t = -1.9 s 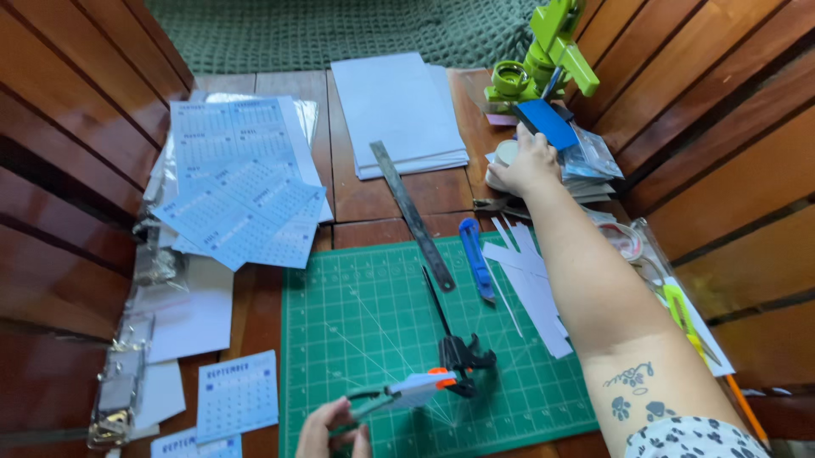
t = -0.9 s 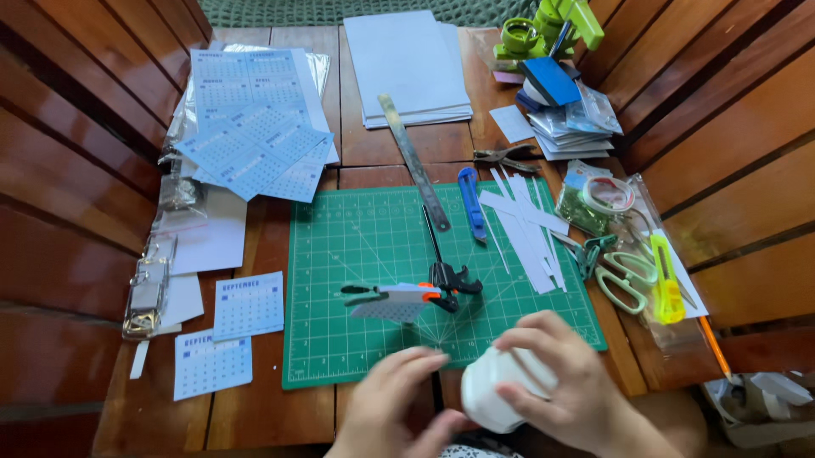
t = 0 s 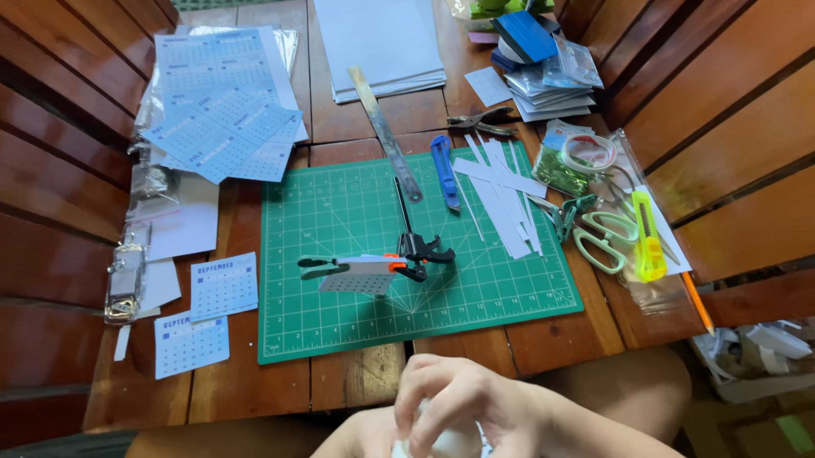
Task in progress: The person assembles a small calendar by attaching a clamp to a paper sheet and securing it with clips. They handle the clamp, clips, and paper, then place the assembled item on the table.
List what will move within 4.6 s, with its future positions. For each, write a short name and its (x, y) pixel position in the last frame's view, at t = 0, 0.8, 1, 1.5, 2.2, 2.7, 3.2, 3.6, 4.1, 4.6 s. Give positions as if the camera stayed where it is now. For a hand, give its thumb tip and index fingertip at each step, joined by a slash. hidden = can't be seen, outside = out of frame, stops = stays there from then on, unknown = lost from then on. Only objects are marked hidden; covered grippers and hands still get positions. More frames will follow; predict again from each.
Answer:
white glue jar with flip lid: (446, 441) (421, 392) (419, 388) (461, 355) (511, 291) (510, 290) (508, 289) (510, 293) (500, 294) (500, 294)
left hand: outside/(383, 454) (455, 426)/(444, 362) (454, 408)/(432, 364) (493, 391)/(471, 328) (532, 318)/(494, 263) (523, 310)/(497, 267) (515, 311)/(496, 272) (516, 317)/(498, 272) (516, 348)/(481, 275) (353, 300)/(311, 244)
right hand: outside (428, 409)/(419, 341) (440, 406)/(412, 355) (479, 358)/(457, 334) (563, 277)/(572, 263) (491, 312)/(515, 289) (492, 317)/(527, 307) (499, 321)/(519, 298) (544, 299)/(530, 281) (524, 264)/(547, 224)

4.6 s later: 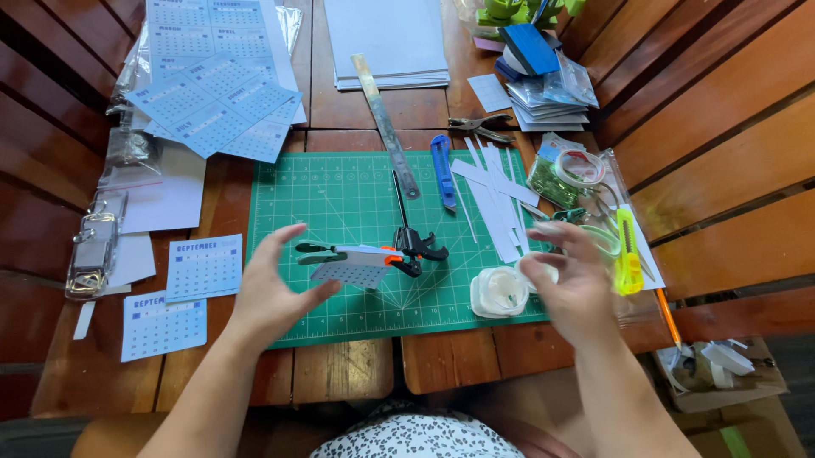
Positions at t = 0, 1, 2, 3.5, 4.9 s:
calendar page stack with black bar clamp and green clip: (364, 263) (362, 278) (371, 446) (355, 267) (356, 274)
left hand: (347, 285)/(304, 226) (370, 280)/(358, 283) (370, 441)/(311, 449) (356, 251)/(343, 264) (355, 257)/(321, 268)
right hand: (518, 263)/(543, 226) (376, 278)/(361, 225) (408, 407)/(361, 383) (366, 224)/(337, 209) (363, 233)/(333, 218)

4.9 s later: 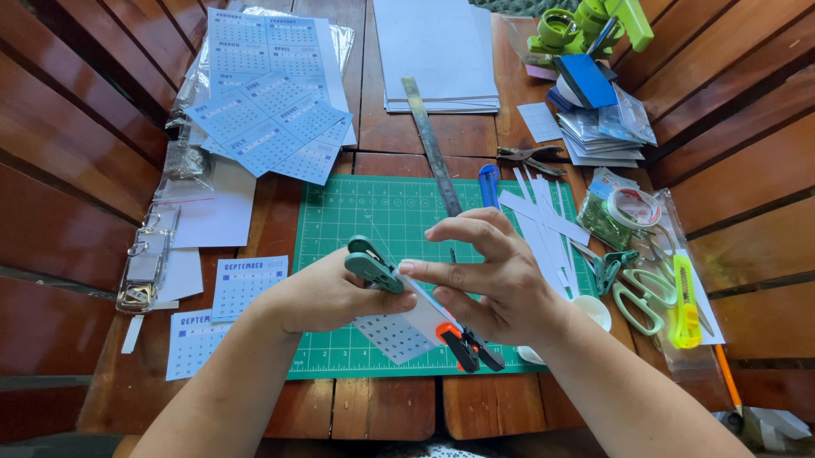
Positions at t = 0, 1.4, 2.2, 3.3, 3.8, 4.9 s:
left hand: (416, 303)/(379, 311) (407, 305)/(377, 316) (409, 305)/(384, 318) (415, 314)/(382, 323) stops
right hand: (440, 291)/(406, 270) (439, 332)/(411, 286) (443, 335)/(419, 283) (434, 369)/(425, 294) (429, 378)/(419, 290) (451, 339)/(412, 285)

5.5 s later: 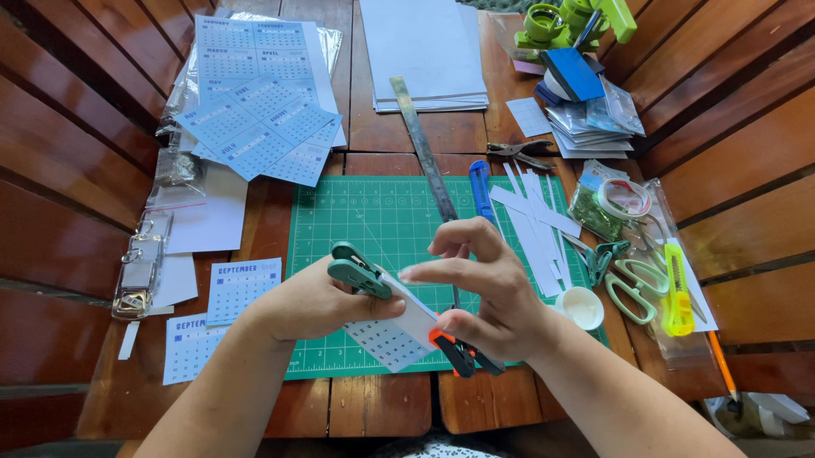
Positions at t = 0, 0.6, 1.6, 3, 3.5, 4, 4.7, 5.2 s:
calendar page stack with black bar clamp and green clip: (407, 323) (406, 323) (399, 321) (409, 302) (446, 311) (437, 318) (443, 325) (444, 326)
left hand: (404, 307)/(384, 318) (396, 301)/(394, 311) (388, 299)/(384, 309) (386, 314)/(400, 294) (439, 381)/(439, 347) (412, 312)/(463, 300) (450, 340)/(462, 330) (449, 341)/(462, 333)
right hand: (448, 322)/(407, 276) (452, 334)/(407, 284) (466, 385)/(421, 302) (502, 259)/(498, 229) (471, 208)/(494, 168) (419, 208)/(429, 122) (402, 229)/(408, 139) (401, 221)/(399, 147)

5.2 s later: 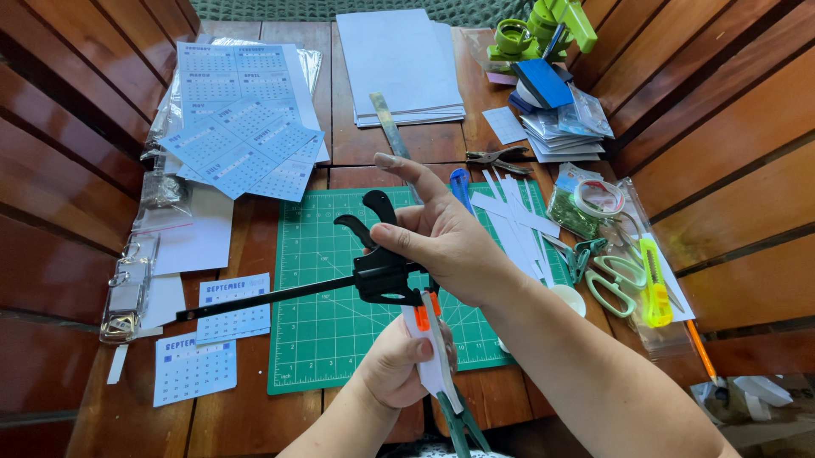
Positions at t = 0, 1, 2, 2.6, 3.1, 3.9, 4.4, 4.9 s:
calendar page stack with black bar clamp and green clip: (427, 328) (378, 299) (394, 307) (400, 298) stops
left hand: (433, 344)/(447, 335) (382, 306)/(392, 304) (400, 315)/(409, 310) (406, 308)/(417, 295) (406, 309)/(423, 285) (409, 308)/(427, 282) (411, 309)/(428, 287) (414, 311)/(429, 290)
right hand: (377, 229)/(374, 160) (514, 362)/(531, 325) (544, 345)/(547, 306) (462, 278)/(432, 266) (438, 276)/(400, 267) (436, 271)/(406, 263) stops

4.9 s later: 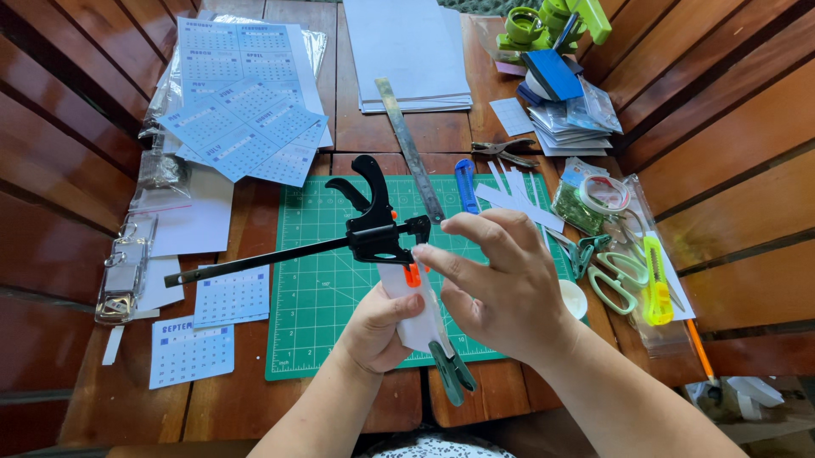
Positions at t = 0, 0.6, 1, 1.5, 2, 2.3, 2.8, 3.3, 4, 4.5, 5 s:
right hand: (449, 263)/(419, 254) (443, 279)/(421, 267) (454, 291)/(429, 285) (467, 289)/(434, 270) (468, 305)/(436, 282) (464, 296)/(436, 286) (450, 290)/(428, 289) (456, 294)/(428, 283) (456, 282)/(425, 266) (465, 315)/(434, 305) (466, 304)/(437, 301)

